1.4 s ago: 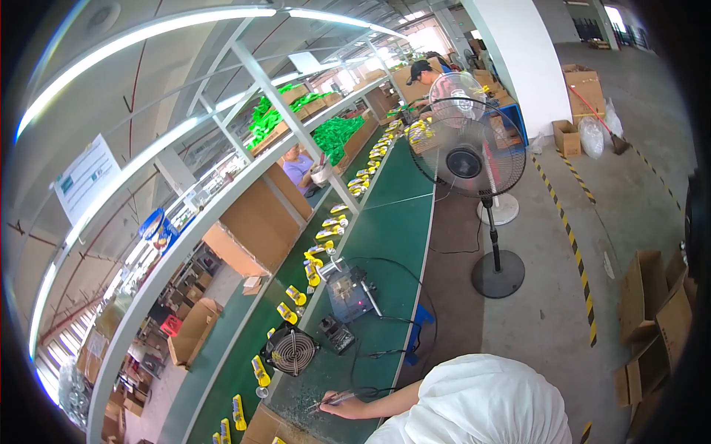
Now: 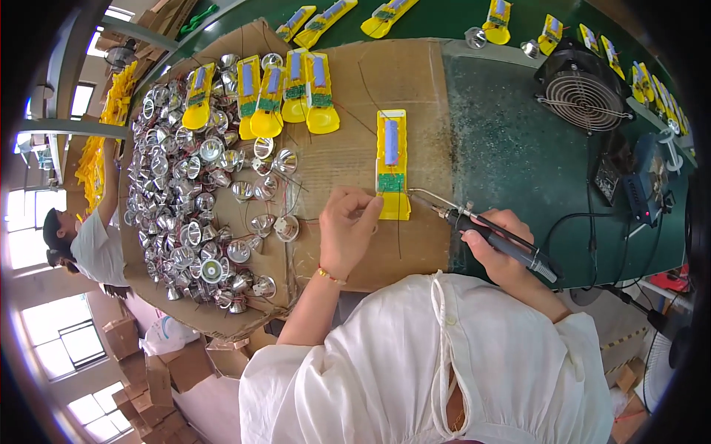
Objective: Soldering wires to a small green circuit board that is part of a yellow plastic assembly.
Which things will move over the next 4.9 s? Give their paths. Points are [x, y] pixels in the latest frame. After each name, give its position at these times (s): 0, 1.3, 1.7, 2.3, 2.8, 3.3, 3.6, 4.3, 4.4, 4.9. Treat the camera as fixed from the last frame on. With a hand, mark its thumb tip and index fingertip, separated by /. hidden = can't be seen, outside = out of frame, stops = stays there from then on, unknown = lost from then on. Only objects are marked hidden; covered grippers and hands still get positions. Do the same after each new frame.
soldering iron: [498, 239] [489, 218] [492, 221] [489, 225] [486, 225] [492, 222] [509, 221] [536, 211] [534, 208] [544, 197]
yellow housing with battery and circuit board: [389, 16] [389, 16] [389, 16] [389, 16] [389, 16] [389, 16] [389, 16] [389, 16] [389, 16] [418, 135]
left hand: [379, 200]/[376, 203] [381, 197]/[378, 200] [379, 194]/[377, 190] [379, 191]/[373, 189] [388, 197]/[383, 196] [390, 197]/[384, 196] [383, 197]/[377, 196] [445, 3]/outside [435, 9]/outside [420, 183]/[407, 138]
right hand: [469, 230]/[479, 219] [467, 211]/[474, 204] [470, 214]/[476, 206] [468, 219]/[474, 211] [462, 221]/[468, 212] [468, 216]/[474, 209] [485, 209]/[491, 201] [516, 197]/[523, 193] [513, 193]/[520, 191] [530, 188]/[531, 184]

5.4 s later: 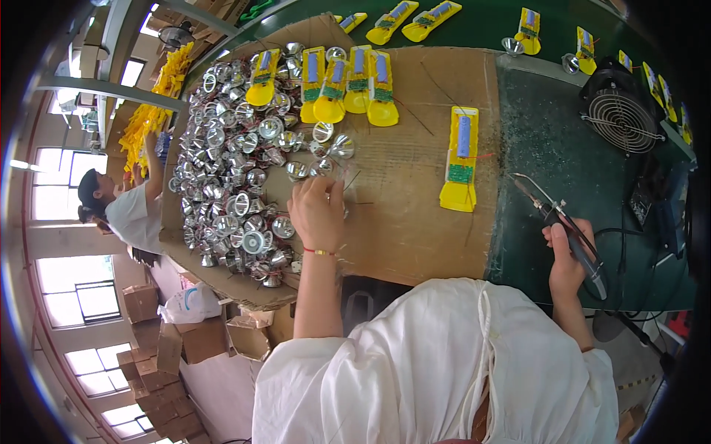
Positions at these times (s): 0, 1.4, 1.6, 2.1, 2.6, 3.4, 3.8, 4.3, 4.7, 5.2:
soldering iron: [568, 235] [541, 235] [541, 237] [532, 228] [534, 222] [570, 231] [566, 223] [573, 222] [563, 238] [549, 230]
yellow housing with battery and circuit board: [461, 159] [461, 159] [461, 159] [461, 159] [461, 159] [490, 76] [517, 20] hidden hidden hidden
yellow housing with battery and circuit board: [431, 21] [431, 21] [431, 21] [431, 21] [431, 21] [431, 21] [470, 21] [468, 134] stops
silver reflector cup with wires: [314, 200] [314, 200] [314, 200] [432, 225] [433, 224] [480, 123] [504, 35] stops
silver reflector cup with wires: [436, 242] [436, 242] [436, 242] [436, 242] [436, 242] [436, 242] [436, 242] [436, 242] [436, 233] [435, 222]
left hand: [339, 181]/[333, 184] [450, 193]/[444, 195] [438, 188]/[439, 186] [447, 190]/[442, 192] [447, 191]/[439, 195] [477, 92]/[472, 93] [461, 46]/[447, 29] [451, 240]/[448, 211] [443, 236]/[444, 231] [438, 160]/[434, 157]
right hand: [558, 223]/[561, 217] [525, 223]/[531, 217] [525, 224]/[530, 218] [512, 217]/[519, 213] [515, 208]/[521, 206] [554, 213]/[560, 210] [550, 207]/[556, 206] [558, 201]/[562, 197] [549, 222]/[554, 217] [531, 215]/[538, 208]

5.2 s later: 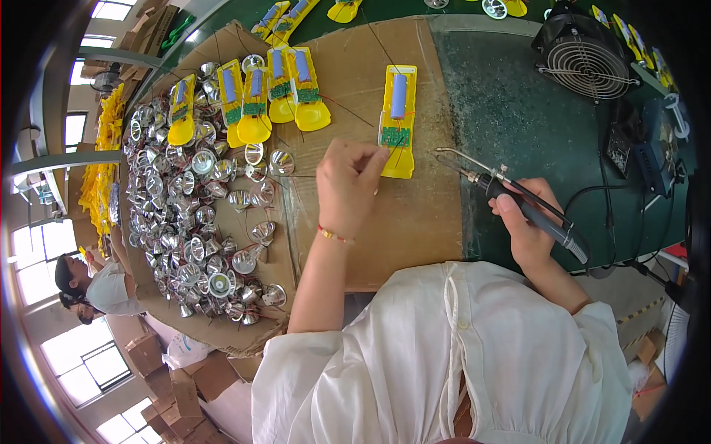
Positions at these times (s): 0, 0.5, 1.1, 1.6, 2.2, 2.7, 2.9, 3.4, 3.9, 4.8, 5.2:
soldering iron: [526, 208] [512, 203] [503, 218] [517, 206] [515, 196] [503, 202] [497, 197] [500, 199] [538, 199] [520, 190] [521, 167]
yellow housing with battery and circuit board: [345, 9] [345, 9] [345, 9] [345, 9] [345, 9] [345, 9] [345, 9] [345, 9] [345, 9] outside [372, 51]
silver reflector cup with wires: [395, 224] [392, 211] [390, 213] [389, 212] hidden hidden hidden hidden hidden [451, 16] [451, 16]
left hand: [382, 155]/[378, 152] [403, 173]/[398, 174] [406, 174]/[399, 175] [405, 171]/[397, 177] [401, 175]/[394, 177] [401, 169]/[398, 173] [401, 169]/[398, 174] [400, 168]/[401, 172] [399, 173]/[398, 177] [375, 19]/outside [374, 76]/[366, 52]
right hand: [501, 195]/[507, 185] [484, 194]/[493, 184] [471, 204]/[484, 194] [493, 197]/[499, 186] [485, 184]/[495, 176] [476, 193]/[485, 184] [471, 188]/[479, 179] [470, 191]/[480, 184] [516, 190]/[520, 178] [501, 165]/[499, 161] [505, 145]/[505, 143]

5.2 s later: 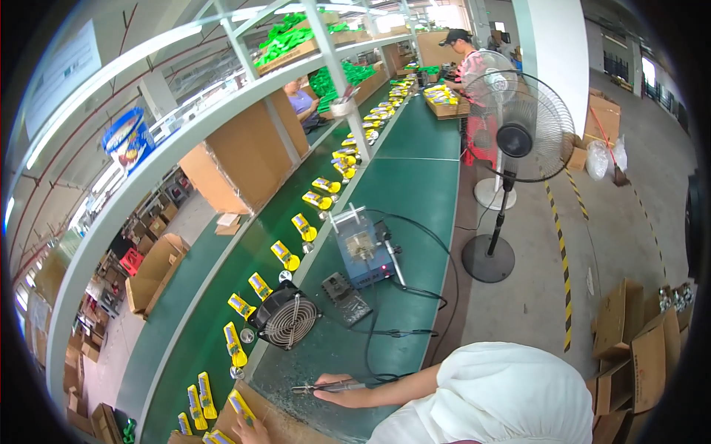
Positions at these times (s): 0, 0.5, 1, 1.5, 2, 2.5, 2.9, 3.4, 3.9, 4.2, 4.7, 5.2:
soldering iron: [337, 386] [338, 388] [346, 384] [341, 388] [341, 386] [342, 383] [366, 389] [374, 372] [351, 394] [349, 418] [343, 418] [345, 412]
yellow housing with battery and circuit board: [242, 408] [274, 428] [264, 421] [255, 419] [259, 420] [258, 417] [285, 437] [291, 433] [298, 437] stops
left hand: [256, 418]/[242, 410] outside/[277, 443] outside outside outside outside outside [318, 442]/[301, 436] outside outside outside outside
right hand: [316, 393]/[319, 389] [319, 394]/[321, 388] [326, 391]/[327, 385] [326, 393]/[326, 386] [325, 392]/[326, 384] [327, 390]/[326, 382] [349, 393]/[353, 388] [361, 378]/[361, 373] [341, 402]/[339, 395] [342, 430]/[338, 421] [333, 428]/[334, 422] [335, 420]/[334, 413]

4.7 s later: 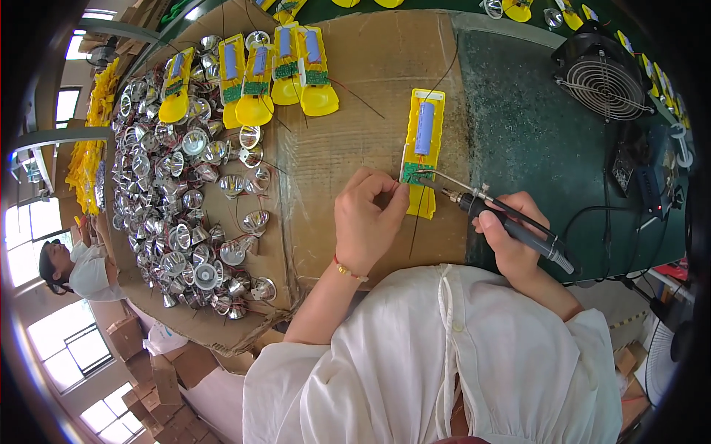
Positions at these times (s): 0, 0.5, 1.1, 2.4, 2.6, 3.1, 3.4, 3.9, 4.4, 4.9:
soldering iron: [509, 225] [526, 229] [523, 236] [564, 207] [554, 207] [553, 201] [558, 197] [563, 224] [521, 223] [520, 208]
yellow housing with battery and circuit board: [422, 153] [422, 153] [422, 153] [439, 135] [490, 2] outside stops
yellow housing with battery and circuit board: [389, 2] [389, 2] [389, 2] [389, 2] [389, 2] [438, 61] [429, 139] stops
silver reflector cup with wires: hidden hidden [407, 236] [432, 225] [474, 30] outside stops
silver reflector cup with wires: [258, 180] [258, 180] [258, 180] [258, 180] [258, 180] [258, 180] [258, 180] [337, 203] hidden hidden
left hand: [403, 185]/[396, 189] [404, 184]/[397, 189] [410, 195]/[409, 191] [408, 174]/[405, 173] [441, 10]/[422, 6] [430, 105]/[411, 76] [344, 193]/[319, 174] [330, 173]/[327, 169] [406, 176]/[401, 177] [404, 172]/[399, 177]
right hand: [483, 214]/[491, 207] [504, 217]/[510, 205] [502, 225]/[508, 216] [554, 193]/[557, 185] [538, 189]/[541, 186] [539, 187]/[541, 183] [550, 184]/[548, 178] [549, 210]/[554, 198] [493, 210]/[503, 199] [491, 195]/[497, 192]

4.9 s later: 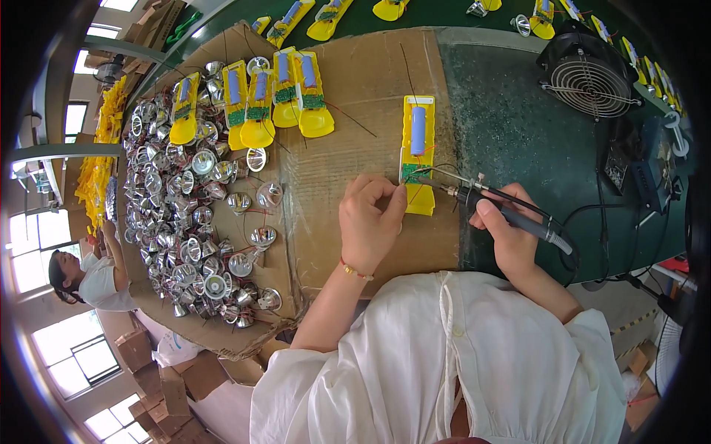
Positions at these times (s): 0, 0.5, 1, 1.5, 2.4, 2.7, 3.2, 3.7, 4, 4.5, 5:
soldering iron: [509, 214] [515, 227] [510, 215] [518, 226] [514, 228] [510, 234] [528, 220] [546, 205] [533, 210] [545, 189] [545, 221]
yellow housing with battery and circuit board: [418, 154] [418, 154] [418, 154] [418, 154] [418, 154] [418, 154] [418, 154] [466, 34] outside hidden hidden
yellow housing with battery and circuit board: [391, 8] [391, 8] [391, 8] [391, 8] [391, 8] [391, 8] [391, 8] [391, 8] outside [418, 143] [420, 159]
silver reflector cup with wires: hidden hidden hidden hidden [404, 233] [405, 235] [399, 234] [452, 94] [467, 41] hidden hidden
left hand: [397, 187]/[392, 191] [400, 188]/[395, 194] [402, 187]/[397, 195] [402, 187]/[397, 193] [409, 191]/[402, 196] [413, 191]/[406, 196] [403, 189]/[398, 191] [446, 45]/[435, 50] [436, 3]/outside [416, 184]/[390, 137] [255, 171]/[245, 183]
right hand: [479, 204]/[486, 201] [487, 214]/[494, 207] [483, 201]/[486, 199] [492, 211]/[497, 204] [490, 216]/[497, 210] [484, 221]/[491, 214] [511, 207]/[518, 197] [527, 187]/[533, 184] [512, 197]/[520, 193] [538, 179]/[538, 174] [532, 206]/[532, 200]

